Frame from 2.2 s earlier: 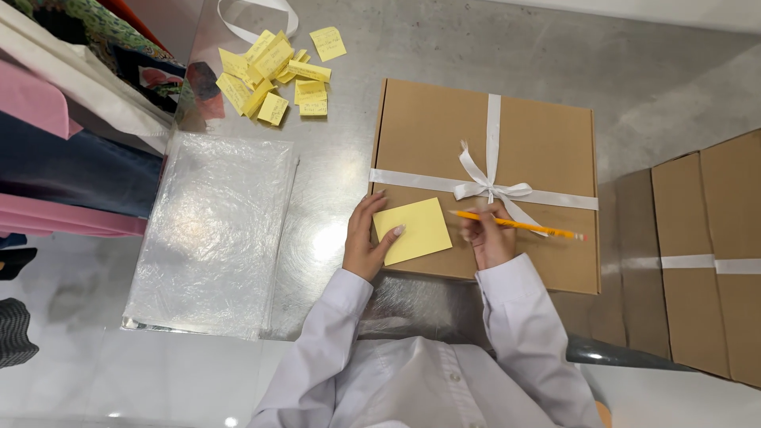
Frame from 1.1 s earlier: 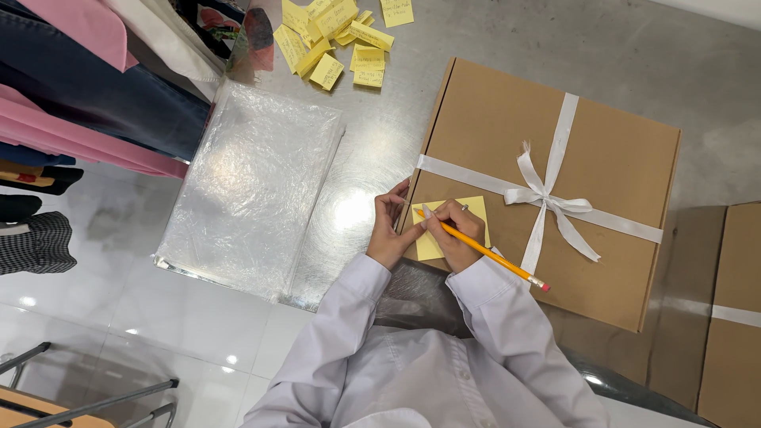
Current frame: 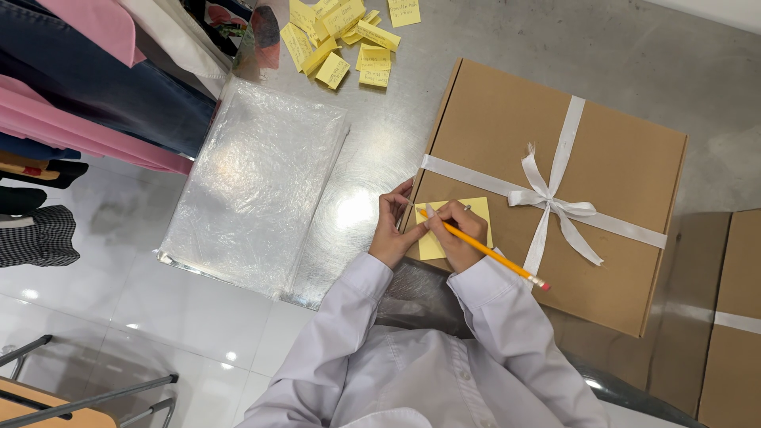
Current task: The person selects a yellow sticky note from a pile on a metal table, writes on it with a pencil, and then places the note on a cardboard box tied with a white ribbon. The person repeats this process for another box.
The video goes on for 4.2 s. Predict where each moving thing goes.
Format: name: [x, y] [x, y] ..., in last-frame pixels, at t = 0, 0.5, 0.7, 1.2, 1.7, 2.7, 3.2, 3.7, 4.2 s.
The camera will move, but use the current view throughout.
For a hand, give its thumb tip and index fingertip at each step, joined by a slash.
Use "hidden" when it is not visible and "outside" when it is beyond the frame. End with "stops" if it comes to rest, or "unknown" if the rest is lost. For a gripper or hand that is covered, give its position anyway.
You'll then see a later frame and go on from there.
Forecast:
orange pencil with pink eraser: [483, 248] [486, 250] [485, 250] [485, 250] [488, 249] [490, 250] [508, 248] [524, 233] [523, 239]
right hand: [428, 211]/[438, 225] [430, 210]/[441, 228] [432, 210]/[442, 228] [432, 209]/[440, 228] [437, 211]/[446, 228] [443, 209]/[451, 229] [457, 206]/[463, 224] [474, 201]/[481, 208] [469, 201]/[469, 209]

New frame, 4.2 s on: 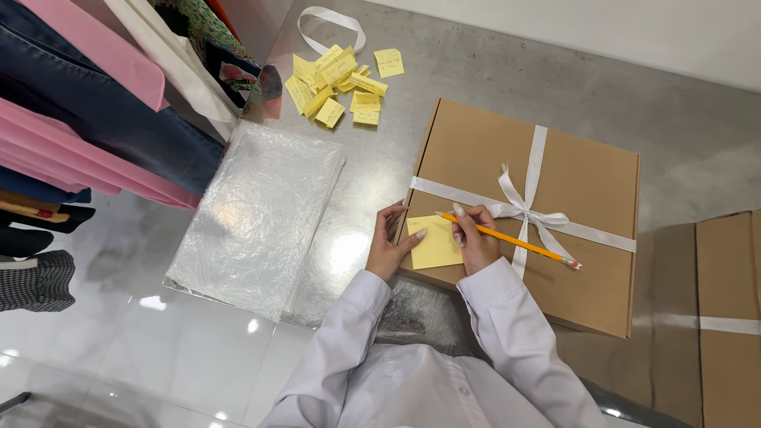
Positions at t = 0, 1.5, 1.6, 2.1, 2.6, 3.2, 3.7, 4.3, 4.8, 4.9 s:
orange pencil with pink eraser: [509, 239] [510, 243] [511, 242] [504, 235] [503, 243] [500, 250] [496, 246] stops
left hand: [428, 233]/[404, 209] [431, 236]/[410, 216] [431, 237]/[410, 219] [432, 237]/[411, 219] [436, 241]/[411, 217] [437, 239]/[412, 213] [438, 238]/[416, 217] stops
right hand: [458, 208]/[459, 216] [460, 211]/[463, 217] [460, 212]/[463, 218] [449, 216]/[454, 219] [443, 219]/[449, 225] [438, 219]/[448, 223] [439, 220]/[447, 231] stops

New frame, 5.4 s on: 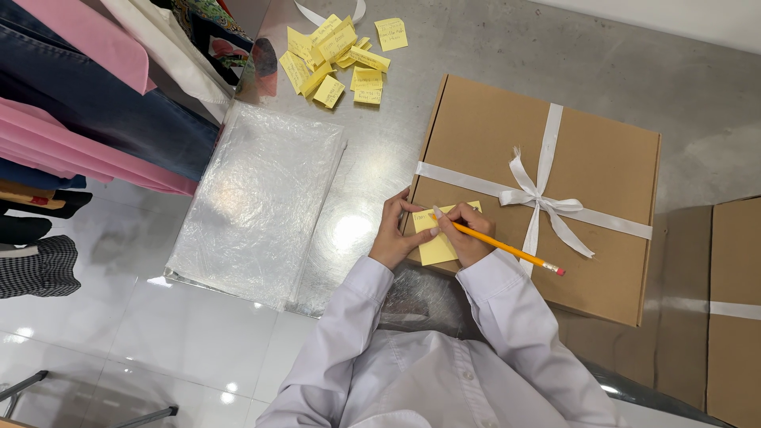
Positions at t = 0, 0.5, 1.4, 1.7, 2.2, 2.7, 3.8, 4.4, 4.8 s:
orange pencil with pink eraser: [498, 245] [499, 245] [499, 246] [497, 248] [498, 248] [501, 247] [506, 246] [515, 242] [514, 244]
right hand: [438, 214]/[447, 225] [439, 214]/[446, 225] [440, 213]/[447, 224] [439, 216]/[447, 227] [440, 214]/[448, 226] [445, 214]/[452, 227] [446, 220]/[454, 231] [456, 212]/[464, 225] [457, 213]/[464, 225]

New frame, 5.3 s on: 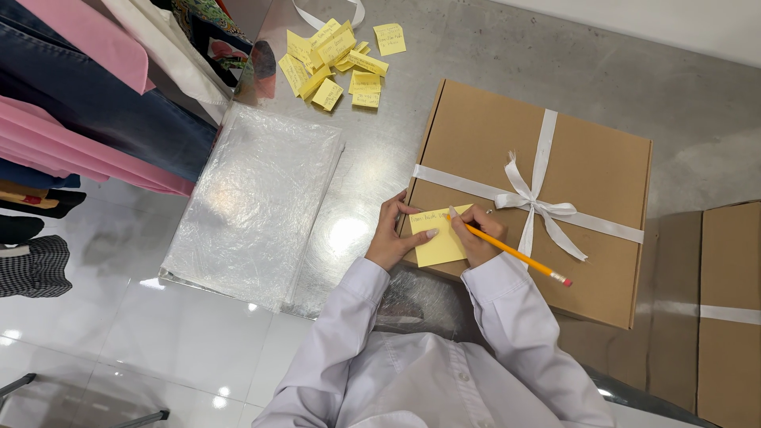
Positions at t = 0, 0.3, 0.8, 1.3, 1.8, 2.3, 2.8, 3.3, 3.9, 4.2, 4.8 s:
orange pencil with pink eraser: [509, 250] [510, 251] [510, 246] [517, 245] [524, 247] [520, 248] [527, 246] [527, 247] [532, 249] [538, 252] [486, 252]
right hand: [454, 215]/[462, 226] [456, 216]/[462, 229] [455, 213]/[460, 224] [462, 210]/[469, 224] [466, 211]/[473, 226] [467, 211]/[472, 225] [471, 208]/[476, 224] [473, 212]/[475, 223] [475, 214]/[478, 227] [483, 209]/[488, 224] [429, 224]/[433, 236]

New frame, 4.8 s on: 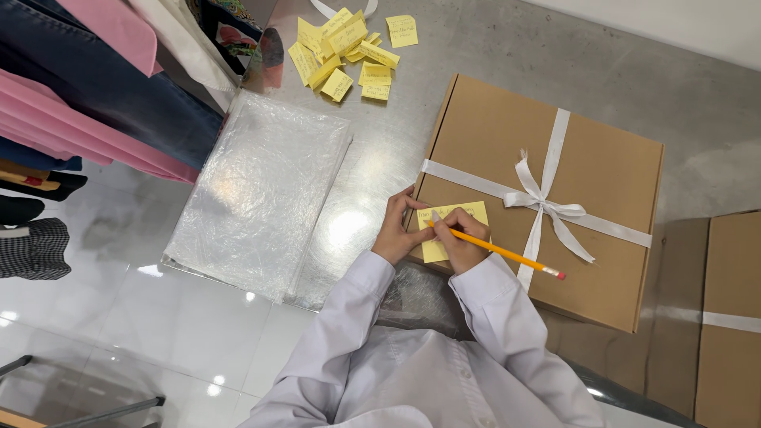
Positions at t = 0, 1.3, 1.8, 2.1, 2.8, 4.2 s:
orange pencil with pink eraser: [495, 250] [491, 257] [493, 255] [496, 252] [529, 251] [503, 253]
right hand: [438, 220]/[441, 232] [437, 221]/[443, 236] [441, 218]/[446, 234] [442, 220]/[446, 235] [471, 215]/[478, 229] [448, 220]/[456, 233]

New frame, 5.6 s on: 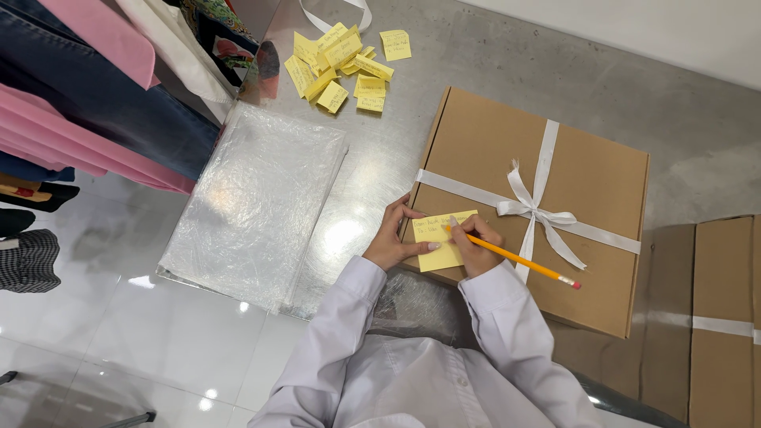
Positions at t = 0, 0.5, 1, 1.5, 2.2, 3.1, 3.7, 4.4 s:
orange pencil with pink eraser: [511, 257] [509, 257] [511, 257] [511, 258] [516, 258] [519, 261] [522, 264] [525, 263]
right hand: [454, 224]/[459, 238] [451, 226]/[457, 240] [455, 226]/[460, 240] [457, 227]/[463, 242] [460, 226]/[464, 238] [466, 225]/[473, 239] [468, 225]/[472, 239] [473, 225]/[475, 238]

